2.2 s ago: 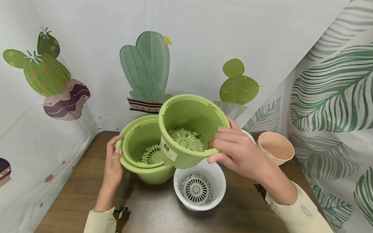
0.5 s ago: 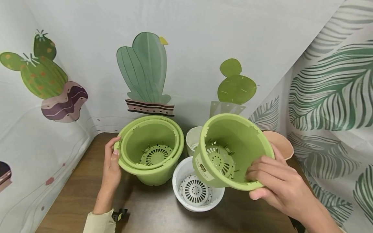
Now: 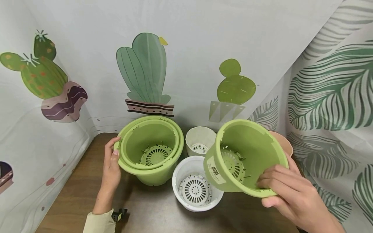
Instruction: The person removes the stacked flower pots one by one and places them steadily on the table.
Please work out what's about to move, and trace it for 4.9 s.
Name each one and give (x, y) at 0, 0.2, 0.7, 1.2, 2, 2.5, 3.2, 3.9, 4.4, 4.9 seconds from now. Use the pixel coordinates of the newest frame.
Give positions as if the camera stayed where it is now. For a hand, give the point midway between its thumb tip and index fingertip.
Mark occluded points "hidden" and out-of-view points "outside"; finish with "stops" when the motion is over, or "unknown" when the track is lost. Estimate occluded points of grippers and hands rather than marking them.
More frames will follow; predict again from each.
small green flower pot with label: (245, 159) (251, 161) (262, 165) (268, 171) (259, 178) (255, 180) (252, 184) stops
right hand: (263, 198) (268, 201) (277, 204) (281, 208) (267, 211) (261, 210) (257, 213) (255, 211) (252, 209) (254, 204)

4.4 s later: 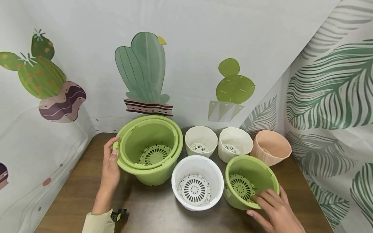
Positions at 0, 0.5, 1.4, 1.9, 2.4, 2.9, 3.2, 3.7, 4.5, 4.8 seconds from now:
right hand: (251, 208) (253, 203) (245, 193) (239, 188) (229, 185) (217, 175) (211, 173) (202, 169) (181, 165) (173, 166)

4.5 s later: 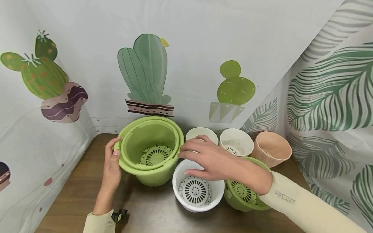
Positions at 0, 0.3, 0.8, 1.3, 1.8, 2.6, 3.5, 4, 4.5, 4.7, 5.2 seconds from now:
right hand: (182, 166) (174, 166) (165, 168) (162, 169) stops

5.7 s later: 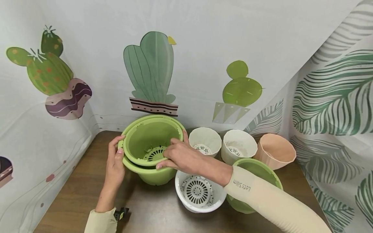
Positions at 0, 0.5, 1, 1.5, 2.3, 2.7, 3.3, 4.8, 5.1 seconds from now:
medium green flower pot: (154, 145) (154, 143) (154, 141) (154, 139) (154, 138) (153, 137) stops
right hand: (165, 168) (166, 164) (167, 162) (167, 159) (168, 155) stops

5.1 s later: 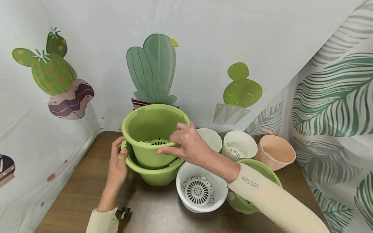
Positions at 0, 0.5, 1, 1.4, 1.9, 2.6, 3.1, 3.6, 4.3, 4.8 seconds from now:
medium green flower pot: (156, 135) (158, 130) (165, 122) (174, 119) (190, 119) (216, 120) (233, 125) (251, 130) (271, 137) (284, 142)
right hand: (169, 153) (176, 150) (187, 146) (196, 145) (211, 147) (238, 154) (252, 161) (269, 168) (289, 176) (301, 179)

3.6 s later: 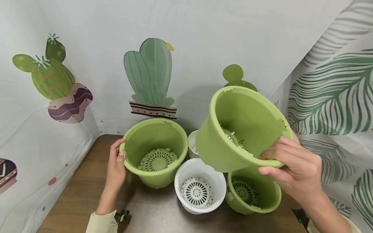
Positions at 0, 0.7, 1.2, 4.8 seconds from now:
medium green flower pot: (244, 129) (264, 136) (277, 140) (329, 192)
right hand: (262, 166) (282, 174) (294, 176) (337, 230)

